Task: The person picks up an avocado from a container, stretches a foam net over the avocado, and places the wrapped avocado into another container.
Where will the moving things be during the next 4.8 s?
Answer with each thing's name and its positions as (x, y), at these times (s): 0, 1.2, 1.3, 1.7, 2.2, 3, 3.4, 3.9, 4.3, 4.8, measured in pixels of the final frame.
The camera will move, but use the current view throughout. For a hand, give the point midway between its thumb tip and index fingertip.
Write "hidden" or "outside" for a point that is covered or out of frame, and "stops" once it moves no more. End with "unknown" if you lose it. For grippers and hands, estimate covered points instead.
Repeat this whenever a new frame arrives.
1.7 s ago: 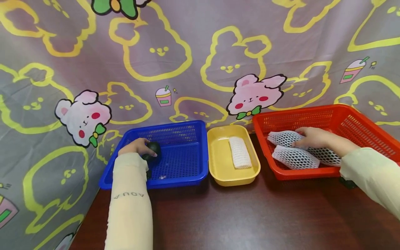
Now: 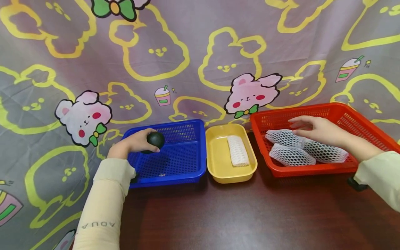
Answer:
dark green avocado: (154, 141) (180, 150) (183, 154) (195, 164) (211, 180) (227, 201) (232, 204) (235, 206) (238, 208) (238, 209)
left hand: (158, 141) (186, 152) (189, 155) (203, 165) (219, 182) (234, 203) (238, 206) (240, 209) (243, 211) (243, 210)
right hand: (292, 129) (249, 147) (246, 149) (243, 155) (239, 158) (232, 160) (231, 160) stops

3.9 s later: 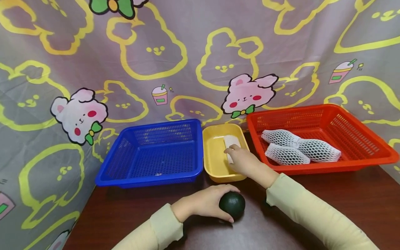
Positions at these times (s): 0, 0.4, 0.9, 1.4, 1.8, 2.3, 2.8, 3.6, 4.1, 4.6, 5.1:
dark green avocado: (232, 205) (235, 206) (236, 207) (235, 206) (234, 204) (233, 202) (231, 198) (230, 195) stops
white foam net: (233, 149) (233, 148) (232, 149) (232, 147) (228, 146) (224, 150) (226, 149) (229, 149) (232, 151) (230, 162) (227, 178)
left hand: (237, 207) (239, 209) (240, 209) (238, 207) (236, 204) (235, 203) (233, 197) (223, 184) (221, 177) (218, 169) (226, 178)
right hand: (228, 158) (227, 162) (226, 160) (231, 162) (231, 156) (232, 155) (236, 154) (241, 155) (243, 155) (241, 164) (235, 174)

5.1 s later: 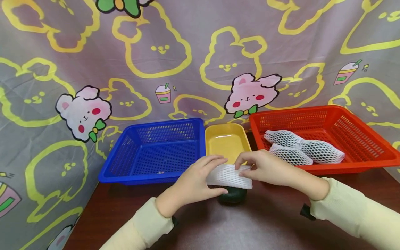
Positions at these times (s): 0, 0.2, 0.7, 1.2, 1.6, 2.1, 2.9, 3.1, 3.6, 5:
white foam net: (229, 176) (229, 180) (229, 186) (224, 183) (222, 187) (228, 203) (218, 206) (214, 207) (221, 202) (229, 209)
left hand: (228, 177) (229, 182) (229, 185) (226, 184) (229, 186) (232, 198) (217, 192) (217, 192) (202, 193) (215, 209)
right hand: (238, 174) (235, 177) (233, 180) (236, 174) (233, 180) (232, 186) (230, 198) (231, 205) (241, 203) (247, 211)

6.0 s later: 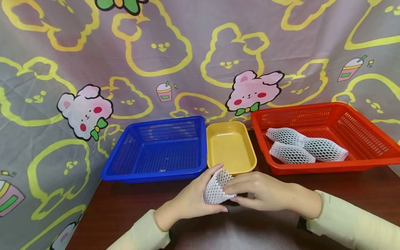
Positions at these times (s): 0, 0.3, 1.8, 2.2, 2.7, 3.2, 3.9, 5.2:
white foam net: (217, 188) (216, 186) (207, 195) (205, 198) (203, 199) (204, 198) (207, 198) (213, 200)
left hand: (225, 187) (223, 184) (212, 195) (209, 198) (206, 201) (207, 201) (211, 199) (217, 202)
right hand: (228, 198) (229, 194) (240, 189) (239, 190) (238, 190) (236, 195) (237, 198) (238, 200)

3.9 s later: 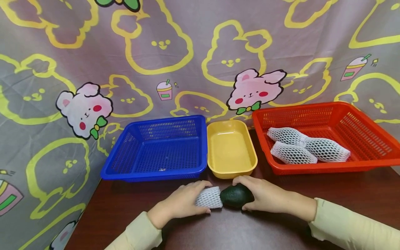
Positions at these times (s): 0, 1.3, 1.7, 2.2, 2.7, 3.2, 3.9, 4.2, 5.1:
dark green avocado: (236, 197) (236, 199) (234, 200) (234, 200) (234, 201) (231, 203) (231, 201) (231, 201) (228, 202)
white foam net: (208, 198) (214, 200) (218, 200) (225, 199) (226, 201) (221, 202) (228, 201) (231, 201) (225, 201)
left hand: (211, 199) (217, 202) (225, 203) (233, 201) (234, 204) (222, 204) (233, 204) (237, 205) (218, 201)
right hand: (238, 198) (238, 200) (237, 201) (239, 201) (239, 204) stops

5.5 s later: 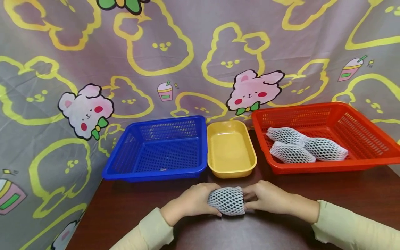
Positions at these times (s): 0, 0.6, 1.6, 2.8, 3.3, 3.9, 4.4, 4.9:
left hand: (222, 204) (227, 205) (221, 205) (223, 204) (222, 204) (221, 203) (216, 202) (211, 201)
right hand: (239, 203) (239, 205) (246, 207) (248, 206) (249, 194) (233, 202) stops

